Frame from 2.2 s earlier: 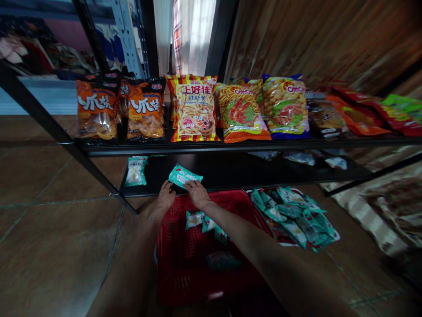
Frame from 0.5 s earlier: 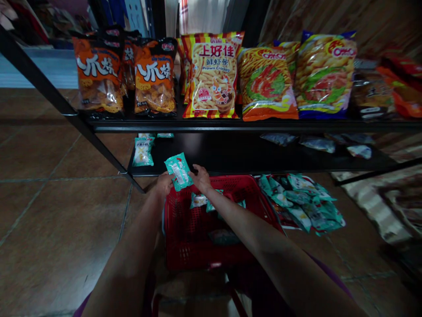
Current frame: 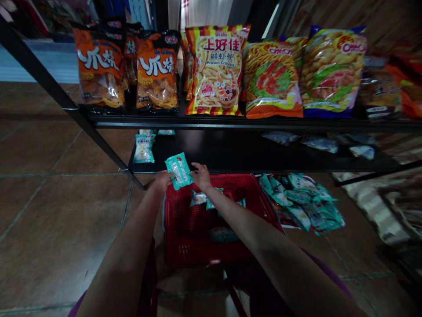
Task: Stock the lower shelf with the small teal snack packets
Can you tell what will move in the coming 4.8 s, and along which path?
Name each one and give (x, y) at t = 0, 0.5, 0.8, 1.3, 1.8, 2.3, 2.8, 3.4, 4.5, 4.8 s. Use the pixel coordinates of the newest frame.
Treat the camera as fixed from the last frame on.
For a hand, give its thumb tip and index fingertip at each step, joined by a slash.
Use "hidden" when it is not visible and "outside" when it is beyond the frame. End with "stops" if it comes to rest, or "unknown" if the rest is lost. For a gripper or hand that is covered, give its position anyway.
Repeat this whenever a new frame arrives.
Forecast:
small teal snack packet: (179, 171) (176, 169) (177, 170) (177, 168) (186, 163) (187, 168) (184, 168) stops
left hand: (178, 173)/(176, 170) (178, 174)/(176, 171) (176, 173)/(176, 170) (166, 162)/(174, 166) (173, 167)/(175, 168) (179, 168)/(178, 169) (179, 172)/(175, 170) (182, 171)/(179, 171) (180, 172)/(179, 169) (177, 168)/(174, 166)
right hand: (194, 172)/(191, 164) (175, 189)/(173, 171) (180, 190)/(174, 171) (184, 183)/(175, 168) (187, 167)/(185, 160) (189, 171)/(189, 172) (191, 173)/(191, 174) (190, 174)/(191, 173) (184, 178)/(189, 178) (185, 180)/(189, 179)

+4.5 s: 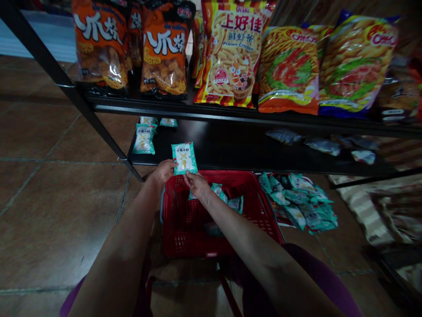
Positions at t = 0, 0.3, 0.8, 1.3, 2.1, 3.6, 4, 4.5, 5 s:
small teal snack packet: (184, 158) (183, 160) (181, 162) (180, 165) (178, 158) (175, 131) (172, 130) (168, 129) (169, 130)
left hand: (181, 165)/(180, 162) (178, 161)/(176, 159) (176, 158)/(174, 156) (176, 161)/(174, 157) (175, 156)/(174, 156) (170, 139)/(169, 131) stops
right hand: (185, 172)/(190, 172) (185, 173)/(190, 173) (186, 178)/(188, 175) (192, 155)/(192, 154) (188, 150)/(190, 149) (180, 131)/(184, 131) (178, 128)/(180, 127) unknown

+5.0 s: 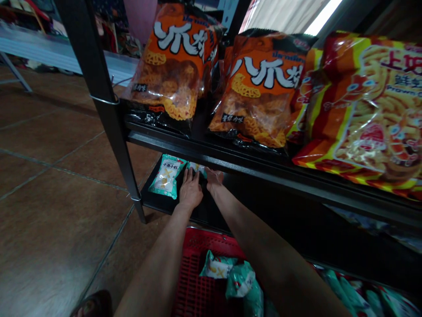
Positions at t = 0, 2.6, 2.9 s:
left hand: (198, 186)/(198, 172) (196, 182)/(199, 174) (197, 186)/(202, 181)

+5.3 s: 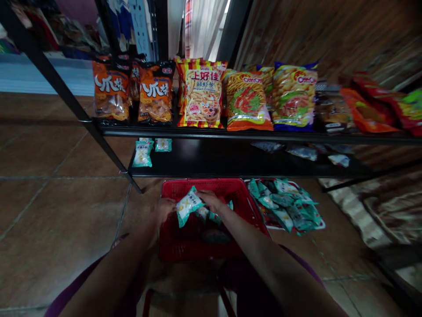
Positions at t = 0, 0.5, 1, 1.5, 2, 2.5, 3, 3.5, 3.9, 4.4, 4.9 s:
small teal snack packet: (189, 206) (194, 194) (188, 183) (181, 188) (178, 180) (176, 185) (174, 188) (174, 189) (170, 192) (165, 198) (162, 196)
right hand: (194, 193)/(195, 195) (204, 179)/(206, 176) (189, 183)/(190, 180) (185, 186)/(186, 184) (184, 192)/(192, 192) (181, 198)/(189, 198) (180, 200)/(186, 200) (182, 203)/(187, 200) (179, 205)/(184, 203) (179, 208)/(180, 203) (180, 200)/(178, 194)

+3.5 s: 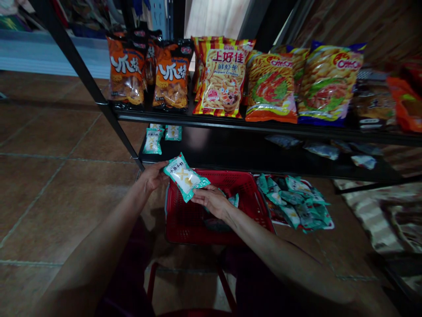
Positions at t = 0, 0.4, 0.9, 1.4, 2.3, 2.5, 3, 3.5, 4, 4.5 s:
small teal snack packet: (185, 177) (183, 179) (178, 185) (175, 182) (201, 182) (204, 177) (205, 175) (207, 172) (205, 175) (194, 166)
left hand: (168, 163)/(169, 161) (173, 159)/(172, 160) (171, 163)/(168, 164) (166, 158)/(162, 158) (188, 161)/(188, 162) (189, 167)/(187, 164) (198, 177)/(197, 177) (198, 184)/(197, 177) (196, 185)/(197, 175) (187, 180)/(187, 170)
right hand: (192, 190)/(197, 189) (189, 193)/(193, 191) (188, 195)/(189, 191) (191, 188)/(188, 181) (202, 170)/(202, 170) (208, 166)/(206, 166) (208, 163)/(206, 164) (213, 161)/(210, 162) (213, 162)/(211, 164) (204, 165)/(205, 166)

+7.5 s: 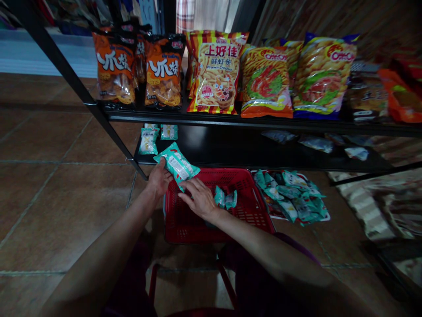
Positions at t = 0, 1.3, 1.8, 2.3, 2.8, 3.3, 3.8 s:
small teal snack packet: (177, 166) (181, 170) (182, 173) (181, 172) (185, 174) (193, 174) (201, 170)
left hand: (163, 158)/(171, 160) (163, 158)/(163, 158) (170, 158)/(168, 158) (169, 157)/(165, 157) (172, 157)/(168, 157) (179, 158)/(175, 159) (183, 166)/(182, 164)
right hand: (181, 194)/(179, 186) (188, 183)/(190, 178) (190, 183)/(192, 182) unknown

